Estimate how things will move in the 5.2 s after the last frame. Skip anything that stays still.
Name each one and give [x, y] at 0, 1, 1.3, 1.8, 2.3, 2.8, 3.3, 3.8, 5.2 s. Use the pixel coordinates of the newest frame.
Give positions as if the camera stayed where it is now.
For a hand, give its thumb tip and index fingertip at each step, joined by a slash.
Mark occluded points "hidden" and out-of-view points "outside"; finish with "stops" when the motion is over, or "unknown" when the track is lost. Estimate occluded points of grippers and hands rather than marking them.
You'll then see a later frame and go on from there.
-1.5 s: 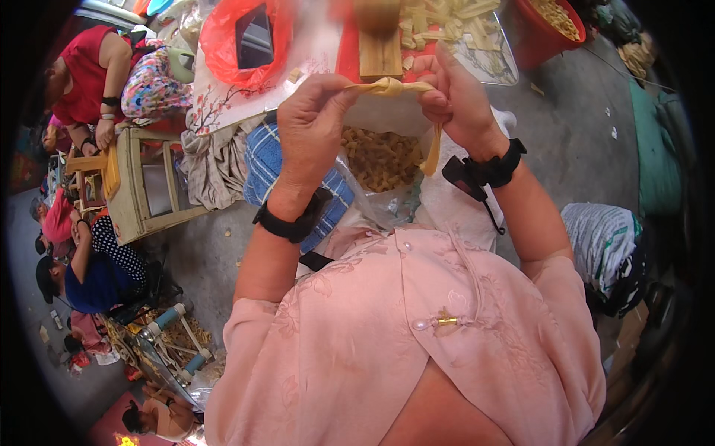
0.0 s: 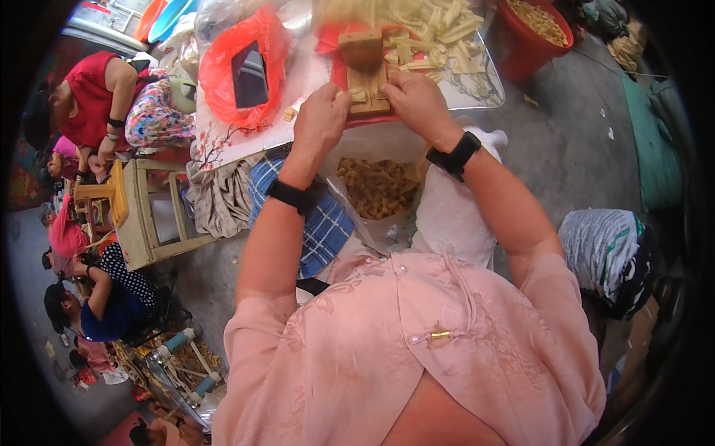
pale yellow tofu skin strip: [374, 94] [365, 144] [361, 148] [349, 141] [385, 127] [406, 189] [360, 117] [366, 85] [363, 157]
left hand: [346, 91]/[344, 98] [351, 154]/[353, 137] [353, 142]/[351, 133] [342, 141]/[344, 131] [336, 137]/[333, 130] [364, 151]/[365, 135] [347, 124]/[347, 110] [348, 89]/[351, 91] [349, 161]/[349, 142]
right hand: [383, 83]/[390, 91] [369, 125]/[366, 142] [370, 134]/[360, 146] [367, 147]/[351, 150] [422, 88]/[398, 115] [370, 137]/[367, 138] [365, 121]/[363, 117] [379, 82]/[388, 92] [363, 131]/[357, 146]

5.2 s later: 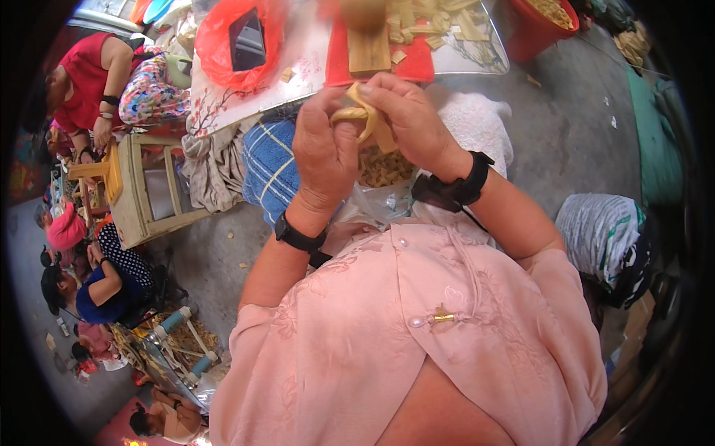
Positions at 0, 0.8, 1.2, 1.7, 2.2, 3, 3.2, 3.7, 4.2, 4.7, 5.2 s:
pale yellow tofu skin strip: [364, 114] [358, 109] [366, 97] [382, 94] [367, 109] [369, 47] [374, 51] [346, 101] [354, 104] [346, 101] [350, 99]
left hand: [349, 118]/[349, 98] [351, 106]/[355, 93] [354, 97]/[351, 94] [330, 101]/[331, 95] [356, 119]/[360, 107] [353, 51]/[350, 48] [358, 53]/[346, 54] [361, 106]/[378, 112] [361, 122]/[370, 115] [345, 111]/[353, 103] [341, 100]/[358, 95]
right hand: [365, 86]/[358, 103] [375, 102]/[362, 116] [382, 88]/[372, 107] [426, 56]/[410, 82] [375, 100]/[378, 104] [385, 45]/[389, 53] [388, 45]/[393, 53] [360, 106]/[353, 98] [355, 96]/[358, 103] [358, 108]/[357, 106] [369, 97]/[363, 101]

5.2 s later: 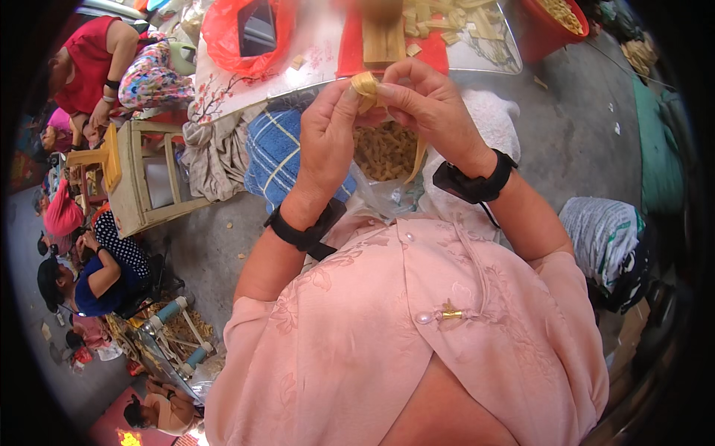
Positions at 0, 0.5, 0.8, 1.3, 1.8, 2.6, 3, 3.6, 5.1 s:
pale yellow tofu skin strip: [366, 88] [393, 92] [383, 96] [362, 134] [345, 147] [354, 139] [360, 130] [373, 116] [386, 38]
left hand: [358, 88]/[374, 85] [356, 92]/[369, 87] [342, 99]/[341, 76] [313, 113]/[309, 96] [321, 118]/[339, 118] [345, 133]/[349, 112] [356, 139]/[363, 134] [343, 124]/[348, 113] [369, 40]/[371, 38]
right hand: [387, 88]/[380, 91] [412, 68]/[411, 76] [403, 81]/[401, 90] [392, 144]/[395, 156] [375, 161]/[371, 160] [357, 126]/[361, 128] [367, 128]/[367, 128] [404, 80]/[392, 102] [404, 36]/[405, 41]

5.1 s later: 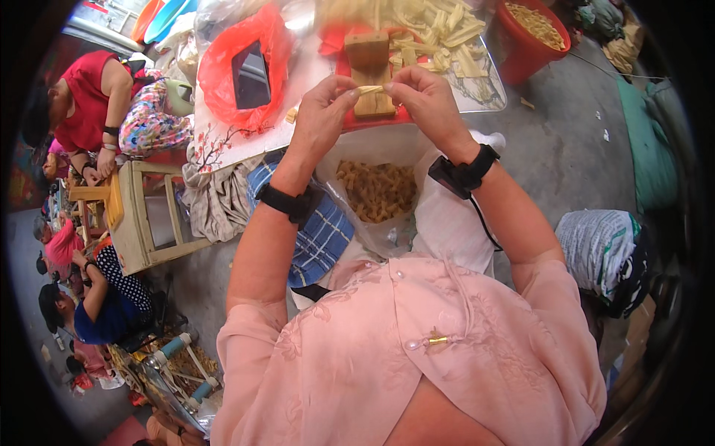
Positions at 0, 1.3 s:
pale yellow tofu skin strip: [372, 89] [368, 117]
left hand: [356, 91]/[358, 89] [351, 118]/[362, 119]
right hand: [389, 87]/[390, 91] [385, 112]/[375, 125]

